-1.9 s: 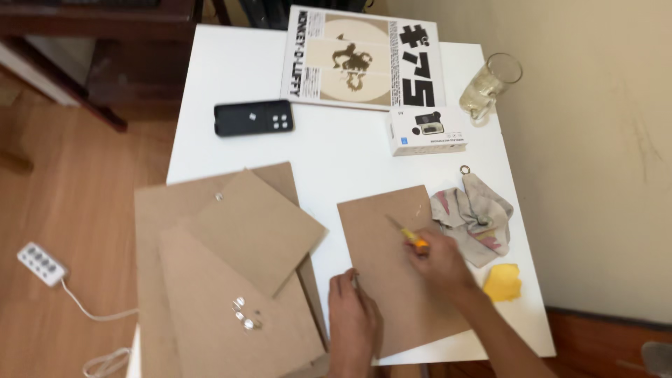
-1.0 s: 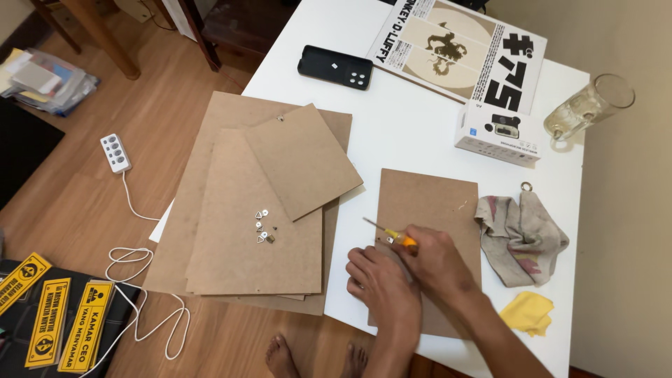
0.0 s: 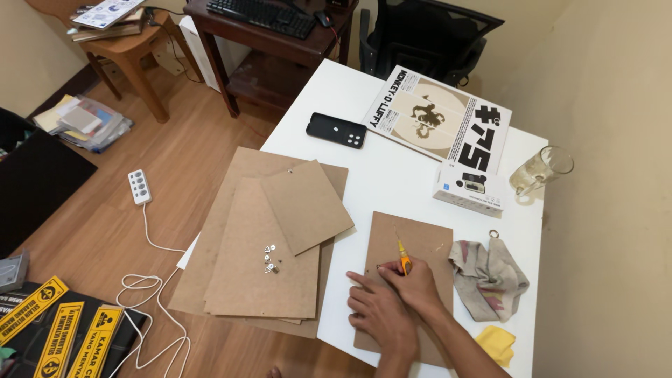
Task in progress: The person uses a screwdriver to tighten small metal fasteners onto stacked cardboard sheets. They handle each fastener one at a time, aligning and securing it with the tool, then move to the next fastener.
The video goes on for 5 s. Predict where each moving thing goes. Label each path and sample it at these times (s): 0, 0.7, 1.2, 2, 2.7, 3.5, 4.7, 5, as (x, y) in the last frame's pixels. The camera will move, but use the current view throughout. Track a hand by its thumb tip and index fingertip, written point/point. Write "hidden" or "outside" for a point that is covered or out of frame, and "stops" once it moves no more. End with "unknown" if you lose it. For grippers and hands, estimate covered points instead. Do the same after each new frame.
yellow-orange screwdriver: (403, 255) (377, 228) (255, 259) (275, 209) (240, 218) (255, 264) (205, 226) (204, 228)
medium brown board: (407, 289) (360, 296) outside (308, 326) (295, 321) (298, 323) (305, 321) (304, 324)
small metal hanger fastener: hidden hidden (208, 311) (220, 287) (229, 268) hidden (238, 273) (239, 274)
left hand: (387, 301)/(350, 276) (309, 285)/(311, 262) (205, 345)/(246, 307) (244, 255)/(249, 285) (219, 270)/(243, 290) (221, 271)/(228, 271) (246, 275)/(255, 297) (247, 279)/(248, 301)
right hand: (382, 270)/(386, 268) (342, 260)/(350, 257) (210, 327)/(219, 310) (256, 254)/(269, 236) (237, 265)/(234, 248) (253, 264)/(260, 248) (213, 271)/(235, 237) (217, 269)/(234, 237)

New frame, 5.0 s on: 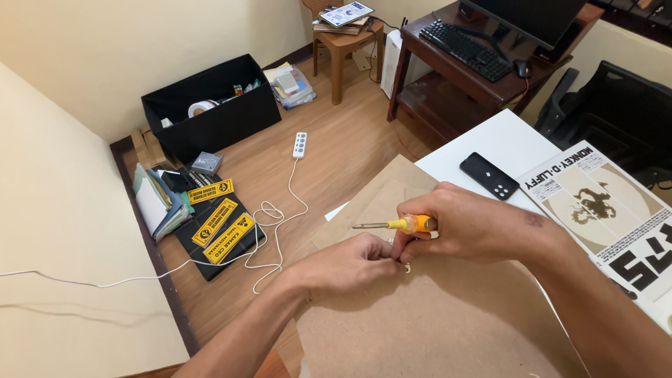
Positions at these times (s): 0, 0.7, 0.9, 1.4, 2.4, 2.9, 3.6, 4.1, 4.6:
yellow-orange screwdriver: (402, 224) (409, 222) (413, 220) (417, 215) (435, 253) (431, 250) (426, 245) (426, 247) (457, 253)
medium brown board: (433, 331) (431, 333) (429, 333) (429, 329) (416, 338) stops
left hand: (405, 272)/(398, 288) (398, 267)/(394, 287) (400, 266)/(395, 286) (398, 264)/(389, 287) (388, 275)/(369, 294) (397, 273)/(380, 299) (398, 272)/(394, 296) (396, 278)/(386, 301) (398, 274)/(376, 297)
right hand: (398, 257)/(419, 241) (405, 258)/(429, 236) (403, 256)/(426, 235) (403, 255)/(399, 241) (408, 277)/(414, 262) (409, 278)/(418, 263) (415, 280)/(415, 262) (408, 280)/(413, 262) (467, 267)/(465, 252)

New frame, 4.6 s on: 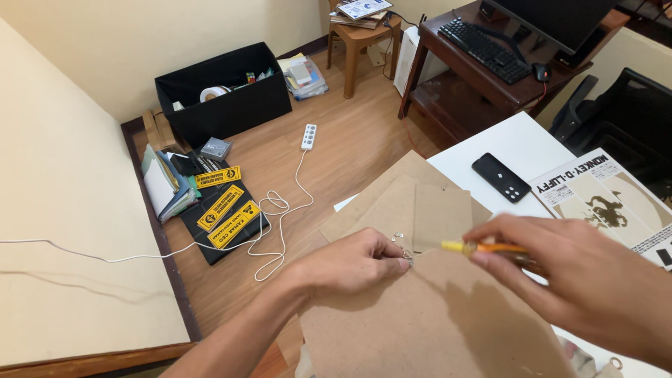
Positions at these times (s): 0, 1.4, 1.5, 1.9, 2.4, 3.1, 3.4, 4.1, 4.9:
yellow-orange screwdriver: (467, 247) (456, 262) (456, 263) (458, 260) (439, 265) (444, 258) (448, 264) (442, 254) (447, 240)
left hand: (407, 265)/(384, 286) (412, 262)/(397, 288) (412, 261)/(402, 287) (410, 264)/(395, 289) (416, 264)/(416, 278) (413, 248)/(408, 257) (407, 245)/(399, 261) (410, 251)/(401, 265) (409, 251)/(401, 267)
right hand: (478, 260)/(475, 246) (462, 281)/(457, 261) (462, 279)/(466, 268) (465, 274)/(481, 268) (449, 275)/(466, 261) (451, 278)/(464, 257) (443, 275)/(458, 266) (434, 276)/(447, 255) (443, 260)/(440, 231)

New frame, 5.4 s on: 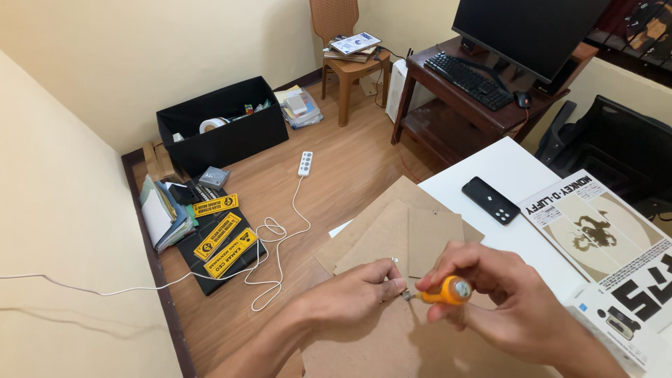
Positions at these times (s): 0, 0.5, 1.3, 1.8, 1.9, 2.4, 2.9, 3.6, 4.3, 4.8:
yellow-orange screwdriver: (443, 293) (434, 290) (431, 279) (432, 278) (433, 277) (435, 294) (433, 277) (487, 271) (515, 316) (502, 318)
medium brown board: (422, 352) (426, 356) (429, 359) (428, 359) (427, 359) (424, 359) (423, 356) (476, 345) (512, 359) (519, 361)
small metal hanger fastener: (406, 295) (406, 297) (407, 297) (408, 296) (407, 297) (406, 296) (405, 295) (459, 286) (477, 312) (479, 311)
left hand: (402, 280)/(395, 297) (404, 282)/(401, 297) (402, 280)/(411, 290) (402, 284)/(401, 298) (403, 285)/(400, 301) (400, 283)/(398, 301) (398, 281)/(391, 294) (458, 279)/(451, 287) (475, 310)/(473, 315) (482, 332)/(471, 296)
right hand: (437, 308)/(429, 287) (438, 290)/(421, 292) (424, 309)/(416, 283) (431, 298)/(423, 282) (420, 297)/(439, 283) (428, 314)/(419, 303) (435, 291)/(411, 273) (477, 282)/(473, 268) (516, 322)/(514, 313) (507, 324)/(506, 320)

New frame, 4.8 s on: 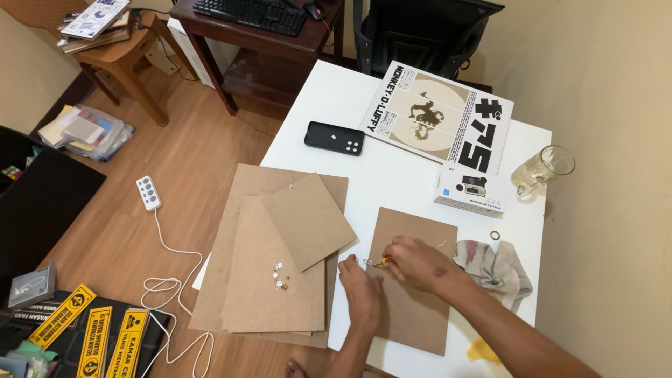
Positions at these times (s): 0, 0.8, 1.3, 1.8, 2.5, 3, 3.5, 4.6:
yellow-orange screwdriver: (384, 261) (379, 260) hidden hidden hidden hidden hidden (398, 237)
medium brown board: (414, 283) (410, 285) (409, 288) (411, 289) (408, 287) (408, 288) (407, 289) (388, 276)
left hand: (378, 279)/(355, 254) (373, 284)/(362, 264) (372, 285)/(363, 266) (372, 285)/(364, 265) (374, 285)/(363, 266) (369, 286)/(363, 267) (366, 285)/(362, 267) (356, 241)/(344, 244)
right hand: (389, 265)/(388, 260) (383, 262)/(382, 257) (377, 278)/(377, 262) (380, 274)/(378, 262) (373, 263)/(381, 263) (371, 286)/(375, 264) (370, 274)/(369, 268) (392, 236)/(401, 239)

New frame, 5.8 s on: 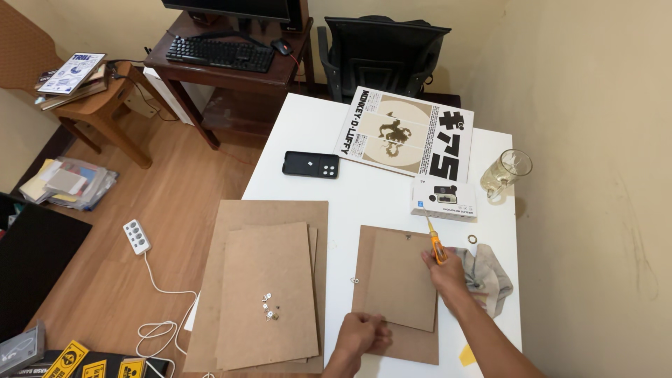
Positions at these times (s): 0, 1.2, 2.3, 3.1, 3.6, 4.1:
yellow-orange screwdriver: (436, 243) (262, 295) (261, 304) (288, 283) (288, 287) (262, 318)
small metal hanger fastener: hidden hidden (245, 313) (245, 313) (246, 311) (234, 350)
left hand: (379, 314)/(384, 325) (269, 346)/(248, 358) (236, 356)/(225, 353) (246, 345)/(240, 337) (246, 315)/(243, 312) (232, 353)/(230, 355)
right hand: (423, 255)/(431, 263) (264, 298)/(261, 294) (259, 304)/(255, 300) (274, 296)/(292, 299) (271, 299)/(291, 301) (247, 334)/(266, 329)

